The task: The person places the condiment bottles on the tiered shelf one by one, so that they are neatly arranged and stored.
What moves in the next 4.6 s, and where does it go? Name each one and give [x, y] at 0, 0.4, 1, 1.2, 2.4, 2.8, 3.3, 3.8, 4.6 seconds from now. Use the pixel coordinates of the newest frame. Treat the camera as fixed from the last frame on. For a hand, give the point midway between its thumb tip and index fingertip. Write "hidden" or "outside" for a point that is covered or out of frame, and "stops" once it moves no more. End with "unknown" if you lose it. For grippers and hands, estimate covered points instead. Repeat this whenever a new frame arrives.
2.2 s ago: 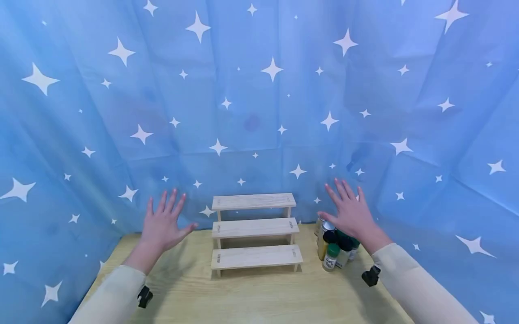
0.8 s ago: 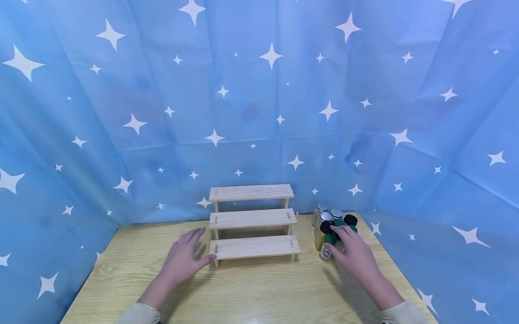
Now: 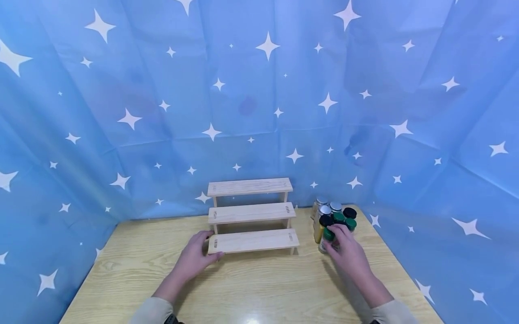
green-capped spice bottle with printed label: [326, 241] [325, 241] [324, 241] [321, 238] [283, 198] [264, 189] [242, 180] [229, 175] [223, 178]
right hand: [332, 236] [331, 236] [331, 235] [329, 231] [289, 188] [269, 178] [247, 170] [233, 167] [226, 170]

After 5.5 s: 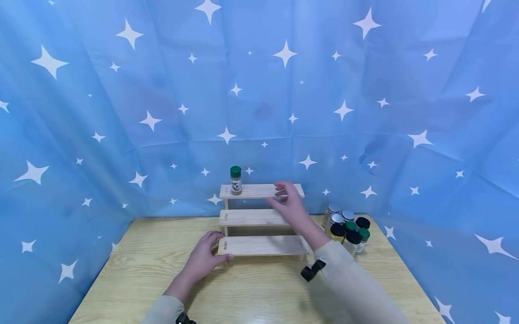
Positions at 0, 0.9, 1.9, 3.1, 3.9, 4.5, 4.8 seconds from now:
black-capped jar of pale green spice: [351, 242] [351, 242] [348, 247] [325, 219] [283, 185] [267, 180] [264, 179]
right hand: [277, 192] [353, 234] [355, 243] [330, 211] [287, 178] [271, 171] [268, 171]

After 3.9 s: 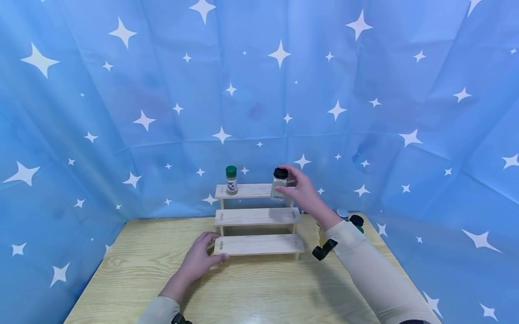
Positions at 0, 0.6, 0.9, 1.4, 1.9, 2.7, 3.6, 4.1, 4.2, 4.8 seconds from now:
black-capped jar of pale green spice: [279, 184] [262, 179] [260, 178] stops
right hand: [283, 177] [266, 171] [264, 170] [261, 172] [264, 170] [315, 198] [336, 223] [335, 229] stops

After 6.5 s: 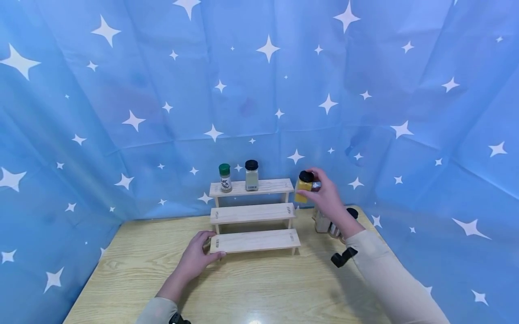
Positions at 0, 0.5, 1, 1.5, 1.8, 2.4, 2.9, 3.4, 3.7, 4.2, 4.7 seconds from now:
black-capped jar of yellow spice: [304, 187] [287, 172] [278, 171] stops
right hand: [308, 181] [292, 164] [282, 164] [280, 167] [280, 168] [281, 167] [306, 178] [345, 200] [355, 211] [355, 220] [356, 224]

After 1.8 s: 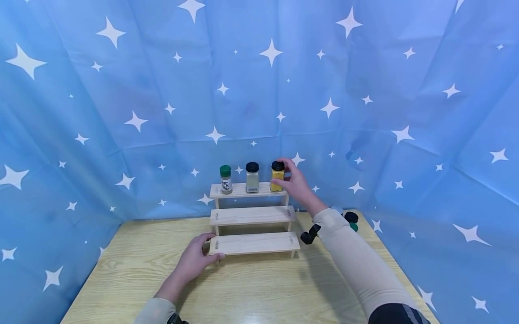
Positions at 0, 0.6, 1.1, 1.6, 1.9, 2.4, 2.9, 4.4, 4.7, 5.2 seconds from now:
small green-capped shaker bottle: [354, 228] [354, 228] [354, 228] [354, 228] [354, 228] [354, 228] [348, 236] [262, 204] [248, 205] [236, 206]
right hand: [280, 170] [282, 170] [306, 181] [345, 204] [355, 215] [355, 224] [357, 228] [268, 196] [252, 197] [239, 197]

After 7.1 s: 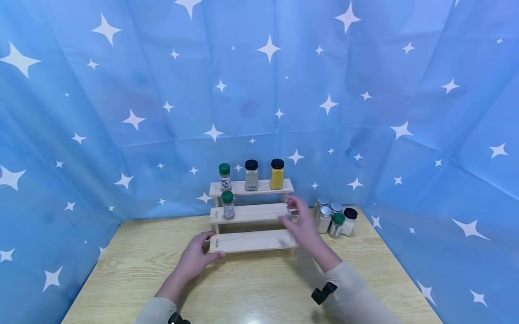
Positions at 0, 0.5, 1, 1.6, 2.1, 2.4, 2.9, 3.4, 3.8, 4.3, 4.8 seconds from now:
small green-capped shaker bottle: [336, 225] [336, 225] [336, 225] [335, 226] [335, 227] [334, 223] [318, 208] [288, 203] [273, 203] [259, 204] [253, 205]
right hand: [289, 207] [326, 208] [343, 215] [343, 219] [341, 220] [340, 216] [322, 199] [293, 194] [277, 195] [262, 197] [256, 195]

